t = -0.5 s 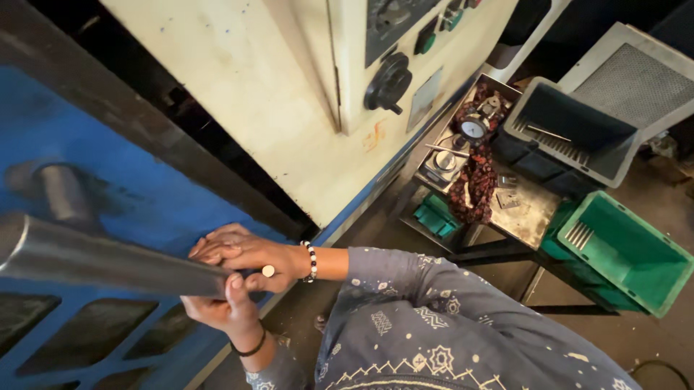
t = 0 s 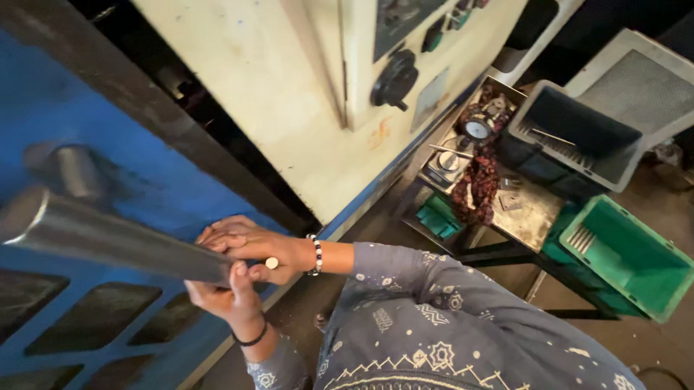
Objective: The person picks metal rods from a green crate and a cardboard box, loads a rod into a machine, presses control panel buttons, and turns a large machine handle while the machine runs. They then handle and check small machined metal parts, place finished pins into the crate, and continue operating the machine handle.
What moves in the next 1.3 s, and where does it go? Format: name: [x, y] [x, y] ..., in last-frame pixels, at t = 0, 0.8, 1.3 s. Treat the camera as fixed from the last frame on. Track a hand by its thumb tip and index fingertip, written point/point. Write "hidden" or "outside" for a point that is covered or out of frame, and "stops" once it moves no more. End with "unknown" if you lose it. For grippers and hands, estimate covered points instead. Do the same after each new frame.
left hand: [237, 259]/[217, 243] [229, 261]/[209, 241] [230, 260]/[203, 240]

